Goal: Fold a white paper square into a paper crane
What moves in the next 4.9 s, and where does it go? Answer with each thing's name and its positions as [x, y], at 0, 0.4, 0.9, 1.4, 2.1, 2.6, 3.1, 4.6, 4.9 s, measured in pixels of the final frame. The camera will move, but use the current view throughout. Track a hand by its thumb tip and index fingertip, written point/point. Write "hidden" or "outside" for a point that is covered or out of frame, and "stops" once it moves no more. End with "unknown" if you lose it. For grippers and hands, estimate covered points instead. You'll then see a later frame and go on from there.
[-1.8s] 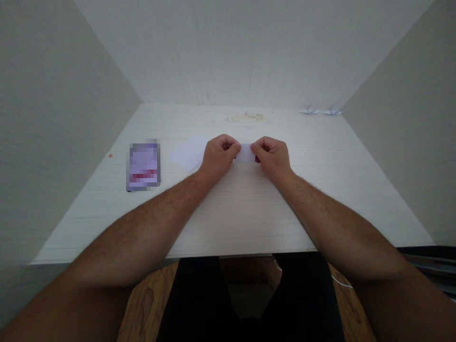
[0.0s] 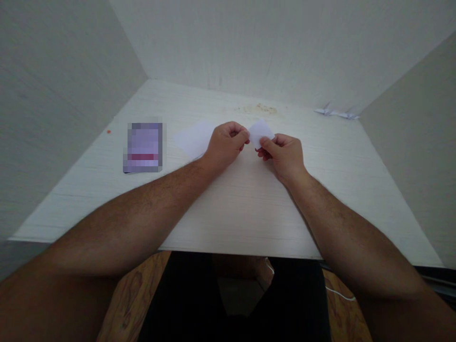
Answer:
small folded white paper: [260, 133] [259, 132] [261, 131] [261, 130] [261, 133] [251, 144] [247, 145] [254, 144] [255, 145]
left hand: [247, 135]/[246, 140] [247, 135]/[246, 140] [248, 135]/[247, 140] [250, 139]/[249, 143] [252, 143]/[248, 146] [255, 141]/[249, 144] [253, 141]/[249, 144] [257, 142]/[251, 144] [256, 146]/[252, 148]
right hand: [258, 137]/[262, 147] [257, 138]/[262, 148] [260, 139]/[265, 146] [264, 134]/[266, 141] [266, 133]/[269, 139] [255, 144]/[259, 152] [254, 145]/[256, 152] [260, 143]/[263, 151] [262, 141]/[266, 149]

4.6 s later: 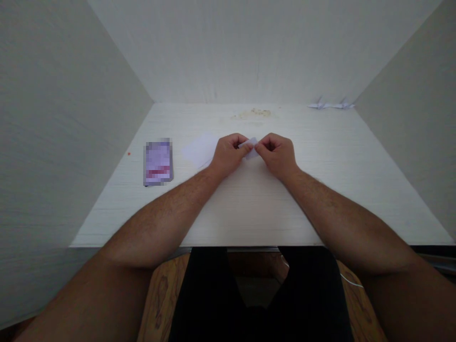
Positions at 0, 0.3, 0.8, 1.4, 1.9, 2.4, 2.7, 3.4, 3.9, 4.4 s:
small folded white paper: [251, 147] [252, 147] [252, 145] [254, 161] [258, 164] [260, 162] [261, 162] [260, 162] [258, 165] [257, 166]
left hand: [253, 145]/[249, 147] [253, 149]/[250, 150] [251, 149]/[250, 150] [251, 161]/[254, 159] [250, 162]/[255, 160] [253, 163]/[255, 160] [253, 162]/[255, 160] [254, 163]/[255, 161] [253, 165]/[258, 162] [250, 169]/[261, 163]
right hand: [256, 145]/[260, 152] [258, 143]/[263, 150] [256, 143]/[261, 144] [258, 159]/[259, 156] [263, 171]/[263, 162] [266, 163]/[267, 158] [266, 161]/[267, 155] [264, 161]/[266, 154] [262, 167]/[262, 164] [264, 170]/[265, 168]

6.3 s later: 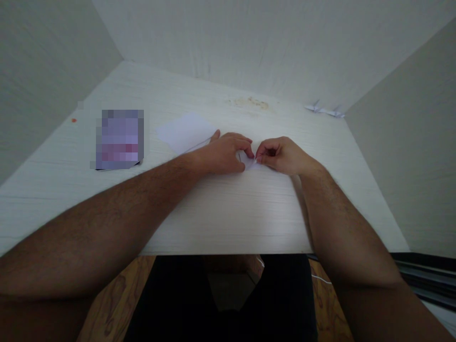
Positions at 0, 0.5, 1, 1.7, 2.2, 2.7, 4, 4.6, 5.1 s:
left hand: [241, 165]/[252, 159] [242, 166]/[253, 158] [242, 167]/[252, 158] [241, 167]/[252, 158] [242, 167]/[252, 158] [242, 167]/[252, 159] [242, 165]/[252, 165] [237, 160]/[254, 168] [236, 162]/[251, 171]

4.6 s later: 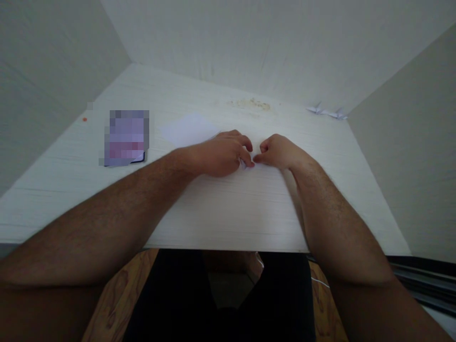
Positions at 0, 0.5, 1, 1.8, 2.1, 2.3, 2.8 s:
left hand: [237, 159]/[254, 168] [236, 161]/[251, 170] [233, 164]/[244, 169] [229, 164]/[250, 170] stops
right hand: [256, 161]/[264, 161] [257, 160]/[265, 161] [257, 160]/[266, 161] [257, 160]/[265, 161] [257, 158]/[256, 157] [256, 160]/[251, 158] [257, 158]/[257, 161]

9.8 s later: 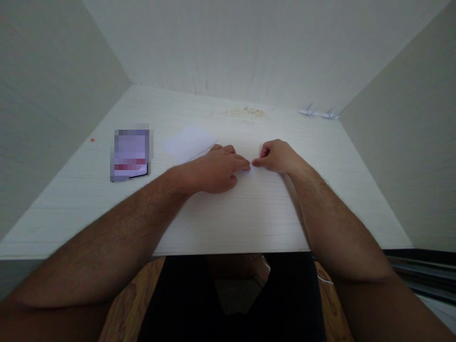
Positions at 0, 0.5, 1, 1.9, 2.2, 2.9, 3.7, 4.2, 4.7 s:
left hand: [232, 176]/[251, 171] [236, 172]/[244, 170] [239, 175]/[246, 169] [239, 170]/[246, 171] [234, 169]/[246, 170] [232, 172]/[252, 169] [235, 175]/[254, 170] stops
right hand: [254, 164]/[261, 162] [254, 162]/[260, 162] [255, 164]/[258, 162] [256, 161]/[256, 157] [257, 159]/[254, 157] [262, 158]/[253, 156] stops

